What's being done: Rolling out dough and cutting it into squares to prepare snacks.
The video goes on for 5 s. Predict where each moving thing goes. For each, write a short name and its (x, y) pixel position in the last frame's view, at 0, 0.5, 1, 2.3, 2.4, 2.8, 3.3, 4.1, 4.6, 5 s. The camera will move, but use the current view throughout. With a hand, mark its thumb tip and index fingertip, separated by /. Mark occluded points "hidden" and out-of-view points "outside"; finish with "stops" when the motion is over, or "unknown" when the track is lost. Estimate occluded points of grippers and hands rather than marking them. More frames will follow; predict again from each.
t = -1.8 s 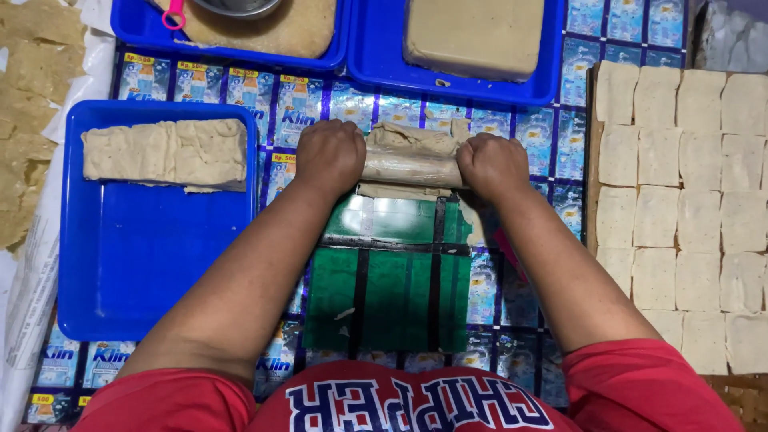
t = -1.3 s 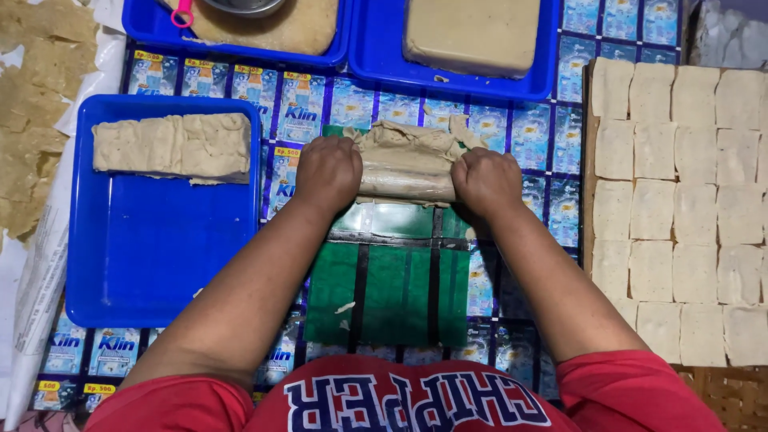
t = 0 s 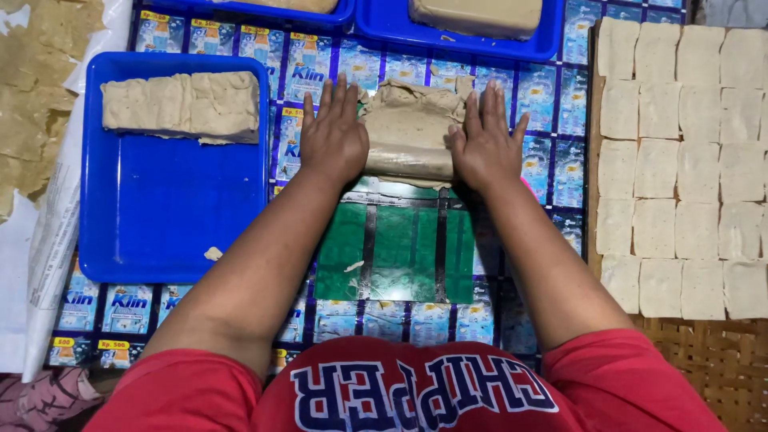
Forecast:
wooden rolling pin: (409, 162) (405, 162) (401, 161) (405, 145) (404, 161) (404, 209) (417, 269) (418, 252) stops
pink plastic spatula: (528, 190) (528, 190) (528, 190) (528, 190) (528, 190) (528, 190) (541, 236) (541, 219) (505, 212) (483, 213)
ragged lump of beige dough: (412, 122) (408, 120) (406, 118) (409, 116) (409, 122) (414, 140) (420, 134) stops
left hand: (357, 124)/(350, 86) (352, 127)/(347, 98) (350, 125)/(340, 104) (358, 121)/(347, 85) (362, 139)/(352, 108) (363, 221)/(349, 188) (369, 263)/(370, 237) (384, 256)/(365, 220) stops
right hand: (455, 127)/(476, 93) (448, 131)/(470, 100) (443, 130)/(464, 103) (447, 124)/(462, 93) (446, 143)/(465, 110) (447, 233)/(463, 198) (535, 227)/(536, 199) (501, 197)/(499, 193) (474, 194)/(471, 195) (453, 193)/(452, 197)

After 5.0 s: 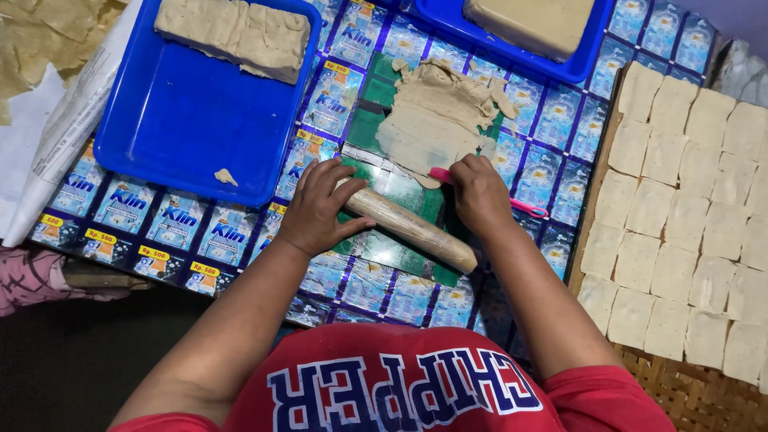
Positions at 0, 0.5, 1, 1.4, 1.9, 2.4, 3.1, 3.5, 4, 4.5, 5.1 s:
wooden rolling pin: (406, 224) (400, 224) (401, 228) (387, 240) (379, 239) (378, 262) (372, 258) (369, 252) (371, 257) stops
pink plastic spatula: (486, 192) (456, 182) (470, 196) (428, 199) (419, 197) (449, 210) (449, 198) (468, 179) (479, 230) (519, 143) (573, 164)
left hand: (375, 220)/(366, 181) (374, 220)/(365, 182) (373, 224)/(363, 185) (370, 227)/(359, 195) (365, 226)/(359, 201) (364, 222)/(354, 211) stops
right hand: (455, 179)/(453, 182) (420, 173)/(424, 171) (471, 179)/(477, 187) (426, 192)/(429, 191) (421, 202)/(428, 196) (449, 200)/(458, 201) (454, 165)/(467, 167) (469, 155)/(490, 146) (472, 233)/(466, 209) (520, 145)/(521, 147) (558, 157)/(559, 151)

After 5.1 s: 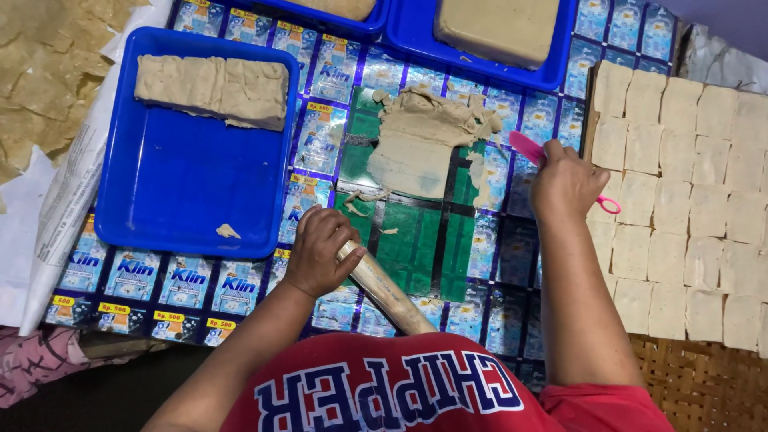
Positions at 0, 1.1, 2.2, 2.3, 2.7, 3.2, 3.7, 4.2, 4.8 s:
wooden rolling pin: (377, 287) (377, 286) (369, 286) (367, 287) (365, 281) (356, 273) (357, 273) (375, 286) (390, 289)
pink plastic spatula: (562, 172) (496, 167) (413, 205) (384, 218) (413, 249) (401, 229) (409, 192) (464, 212) (452, 211)
left hand: (367, 249)/(356, 242) (366, 250)/(355, 242) (361, 246)/(350, 243) (361, 246)/(351, 245) (358, 251)/(351, 246) (355, 247)/(350, 244) (357, 246)/(350, 244) (361, 240)/(360, 241) (424, 168)/(430, 172)
right hand: (546, 165)/(546, 159) (473, 166)/(476, 166) (405, 212)/(413, 207) (385, 237)/(389, 229) (406, 232)/(418, 229) (394, 212)/(406, 207) (400, 170)/(413, 170) (454, 207)/(455, 221) (447, 209)/(447, 220)

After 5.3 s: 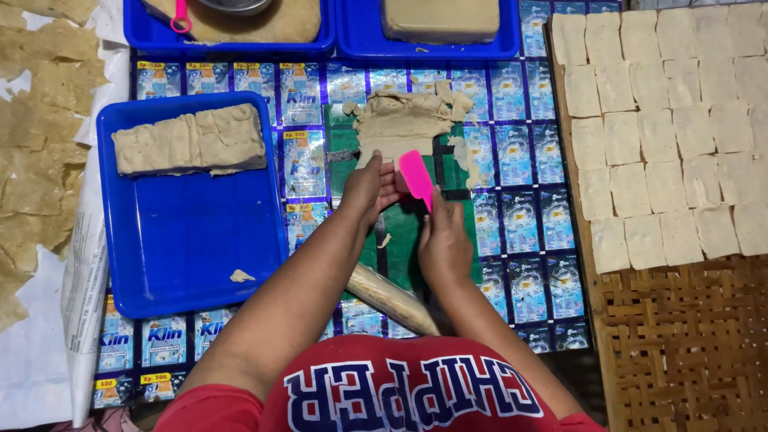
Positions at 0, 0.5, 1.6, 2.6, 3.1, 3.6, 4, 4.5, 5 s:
wooden rolling pin: (383, 295) (383, 295) (383, 295) (383, 295) (383, 295) (383, 295) (450, 315) (449, 305) (433, 292)
pink plastic spatula: (427, 197) (447, 207) (486, 198) (486, 198) (486, 198) (486, 198) (486, 198) (470, 214) (468, 148)
ragged lump of beige dough: (403, 120) (403, 120) (403, 120) (403, 120) (403, 120) (403, 120) (403, 120) (403, 120) (452, 104)
thin cut dough square: (400, 180) (383, 180) (734, 267) outside outside outside outside hidden hidden
left hand: (377, 149)/(394, 165) (386, 161)/(383, 160) (727, 238)/(723, 236) outside outside (739, 294)/(745, 284) (453, 255)/(449, 238) (426, 276)/(423, 251) (419, 274)/(414, 248)
right hand: (428, 221)/(435, 189) (432, 231)/(449, 204) outside outside outside outside (520, 254)/(528, 235) (484, 233)/(470, 212) (479, 155)/(472, 140)

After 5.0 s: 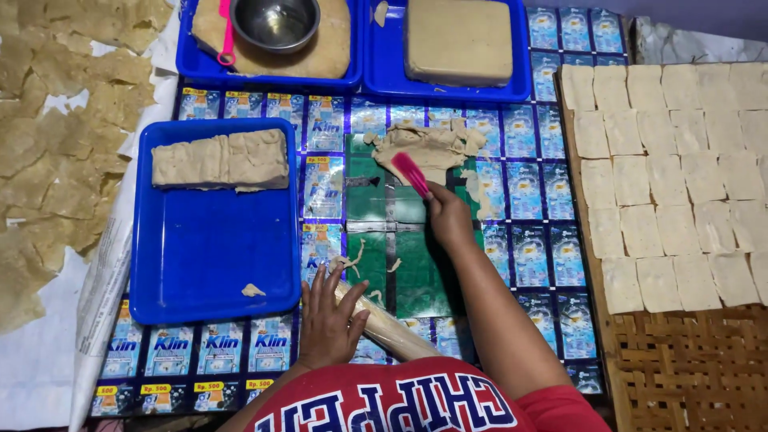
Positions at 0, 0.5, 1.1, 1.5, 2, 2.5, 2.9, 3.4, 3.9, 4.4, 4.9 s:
wooden rolling pin: (384, 329) (386, 329) (396, 329) (396, 331) (400, 328) (406, 330) (418, 336) (428, 195) (417, 173) (415, 181) (424, 194)
pink plastic spatula: (425, 192) (499, 174) (479, 171) (444, 205) (493, 249) (476, 187) (485, 196) hidden hidden hidden hidden
left hand: (366, 309)/(364, 284) (371, 312)/(368, 285) (376, 309)/(366, 283) (376, 310)/(366, 284) (376, 307)/(366, 281) (379, 310)/(368, 284) (389, 336)/(385, 300) (413, 207)/(398, 170) (384, 142)/(375, 149) (380, 145)/(374, 151) (381, 142)/(380, 132)
right hand: (433, 198)/(427, 185) (503, 181)/(501, 167) (484, 177)/(481, 161) (452, 220)/(447, 199) (494, 245)/(489, 239) (480, 200)/(481, 177) (492, 215)/(485, 190) (483, 181)/(502, 179) (467, 141)/(475, 150) (465, 149)/(471, 159) (470, 133)/(483, 112)

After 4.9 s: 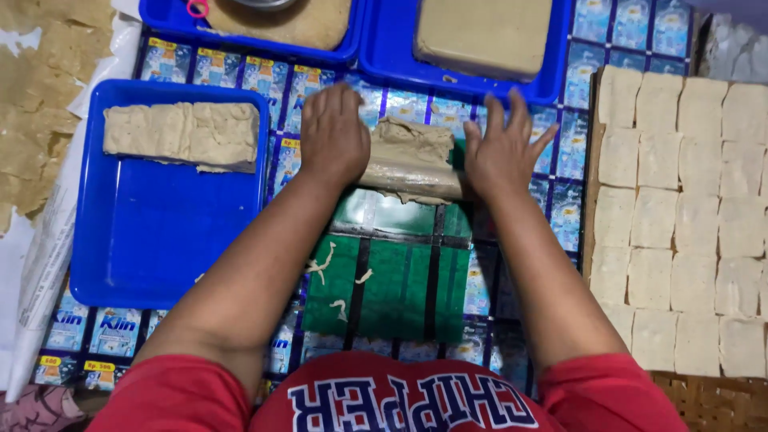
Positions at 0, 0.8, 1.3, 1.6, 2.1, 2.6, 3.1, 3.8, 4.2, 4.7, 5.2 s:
wooden rolling pin: (412, 179) (397, 222) (399, 196) (397, 181) (402, 199) (410, 224) (394, 218) (393, 201) (399, 172) (389, 206) (387, 210)
ragged lump of beige dough: (410, 150) (401, 170) (399, 162) (396, 157) (403, 163) (410, 159) (399, 163) (397, 154) (398, 152) (398, 152) (393, 157)
left hand: (358, 120)/(359, 106) (357, 214)/(351, 178) (357, 160)/(350, 131) (352, 126)/(340, 87) (374, 148)/(363, 108) (454, 228)/(459, 188) (384, 207)/(378, 181) (361, 162)/(352, 131) (358, 100)/(337, 62) (350, 187)/(341, 154) (351, 188)/(342, 153)
right hand: (469, 125)/(490, 100) (439, 210)/(463, 174) (440, 162)/(457, 126) (439, 125)/(460, 89) (431, 228)/(439, 189) (416, 295)/(433, 267) (439, 265)/(439, 212) (428, 173)/(443, 137) (438, 101)/(462, 63) (425, 197)/(461, 161) (425, 201)/(448, 161)

